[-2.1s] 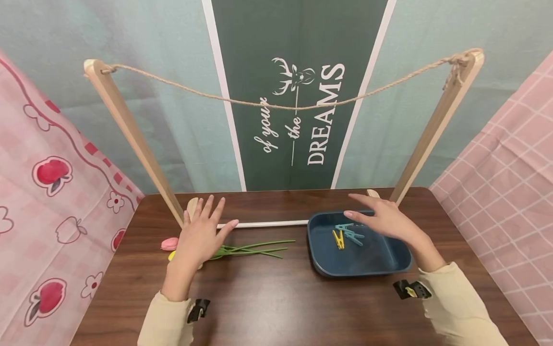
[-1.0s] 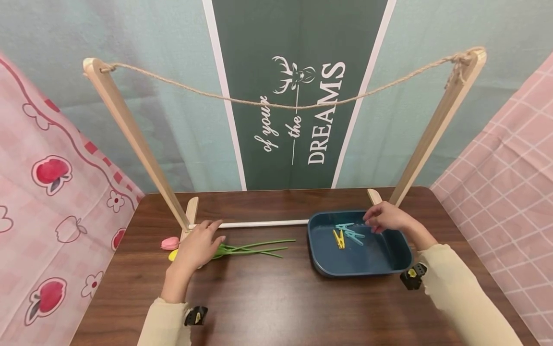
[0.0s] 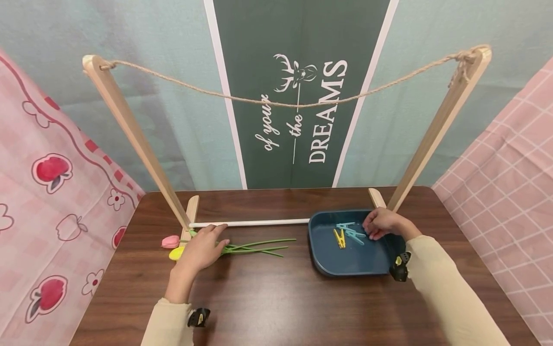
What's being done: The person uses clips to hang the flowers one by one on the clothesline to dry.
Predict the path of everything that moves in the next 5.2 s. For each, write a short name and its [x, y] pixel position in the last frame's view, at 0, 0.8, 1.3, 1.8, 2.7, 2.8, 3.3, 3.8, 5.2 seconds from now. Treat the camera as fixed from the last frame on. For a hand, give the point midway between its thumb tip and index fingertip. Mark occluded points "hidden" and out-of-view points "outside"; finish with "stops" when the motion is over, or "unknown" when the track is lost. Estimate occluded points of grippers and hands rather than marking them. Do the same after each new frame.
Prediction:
light blue clothespin: [355, 235] [355, 235] [355, 236] [356, 235] [361, 235] [361, 235] [358, 229] [340, 222] [297, 222]
right hand: [373, 231] [371, 235] [371, 237] [371, 236] [377, 234] [378, 234] [374, 226] [357, 218] [311, 219]

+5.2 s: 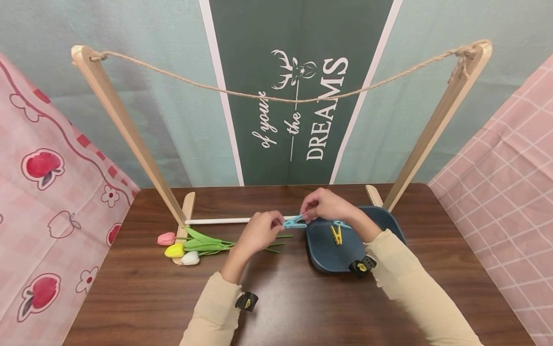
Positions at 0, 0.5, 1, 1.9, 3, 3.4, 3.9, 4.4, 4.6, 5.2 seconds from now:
left hand: [289, 228] [289, 227] [287, 226] [285, 225] [287, 226] [287, 225] [281, 220] [263, 220] [255, 224] [247, 242]

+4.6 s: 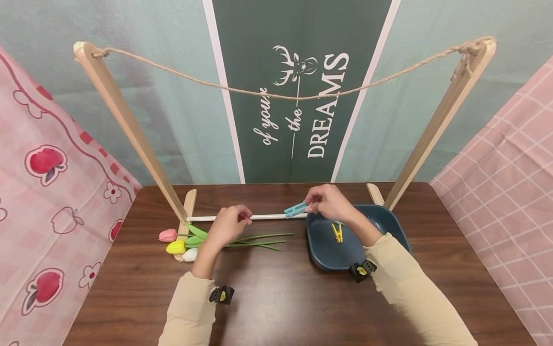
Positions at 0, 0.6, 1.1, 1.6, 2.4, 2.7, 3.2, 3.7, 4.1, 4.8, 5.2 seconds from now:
light blue clothespin: [296, 210] [299, 210] [300, 212] [302, 212] [304, 213] [305, 213] [306, 213] [307, 211] [308, 208] stops
yellow tulip: [227, 244] [227, 244] [227, 244] [227, 244] [225, 244] [224, 244] [224, 240] [222, 233] [224, 226] [230, 219] [235, 214]
left hand: [256, 222] [248, 239] [246, 245] [245, 247] [243, 245] [242, 244] [240, 240] [240, 230] [244, 222] [247, 213] [250, 208]
right hand: [313, 209] [315, 209] [317, 211] [319, 211] [320, 213] [322, 213] [323, 213] [324, 211] [326, 207] stops

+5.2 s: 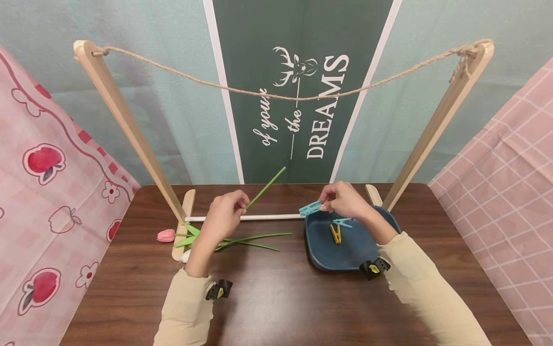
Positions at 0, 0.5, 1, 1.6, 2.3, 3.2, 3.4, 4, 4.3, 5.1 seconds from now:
light blue clothespin: [310, 208] [310, 207] [311, 208] [312, 209] [312, 210] [311, 211] [312, 211] [313, 207] [313, 204] [313, 188]
yellow tulip: [240, 212] [243, 205] [244, 192] [245, 180] [245, 156] [250, 141] [250, 140] stops
left hand: [249, 208] [250, 201] [249, 188] [249, 176] [247, 155] [252, 139] stops
right hand: [327, 207] [327, 206] [327, 207] [329, 208] [329, 209] [328, 210] [329, 210] [330, 207] [331, 202] [333, 186]

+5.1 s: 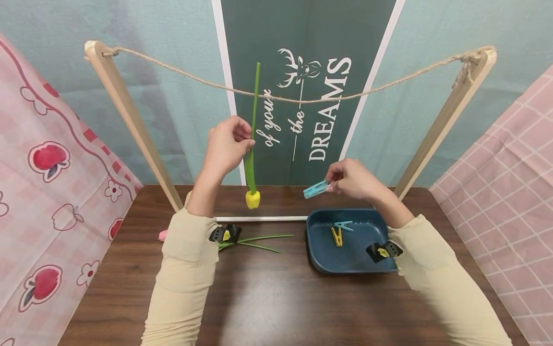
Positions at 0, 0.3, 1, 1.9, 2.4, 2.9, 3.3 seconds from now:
light blue clothespin: [315, 189] [315, 185] [308, 177] [297, 161] [292, 142] [289, 123] [285, 111]
right hand: [335, 187] [333, 182] [325, 174] [316, 155] [311, 137] [309, 118] [306, 105]

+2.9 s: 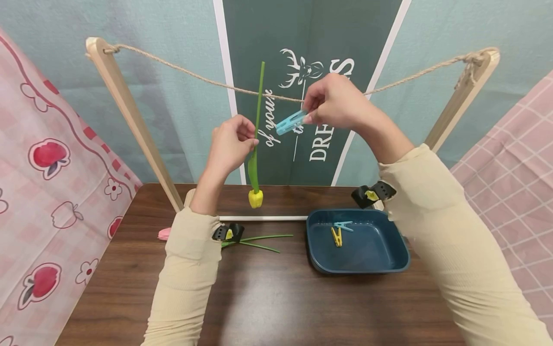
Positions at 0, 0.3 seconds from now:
light blue clothespin: [291, 122] [287, 110]
right hand: [311, 118] [308, 105]

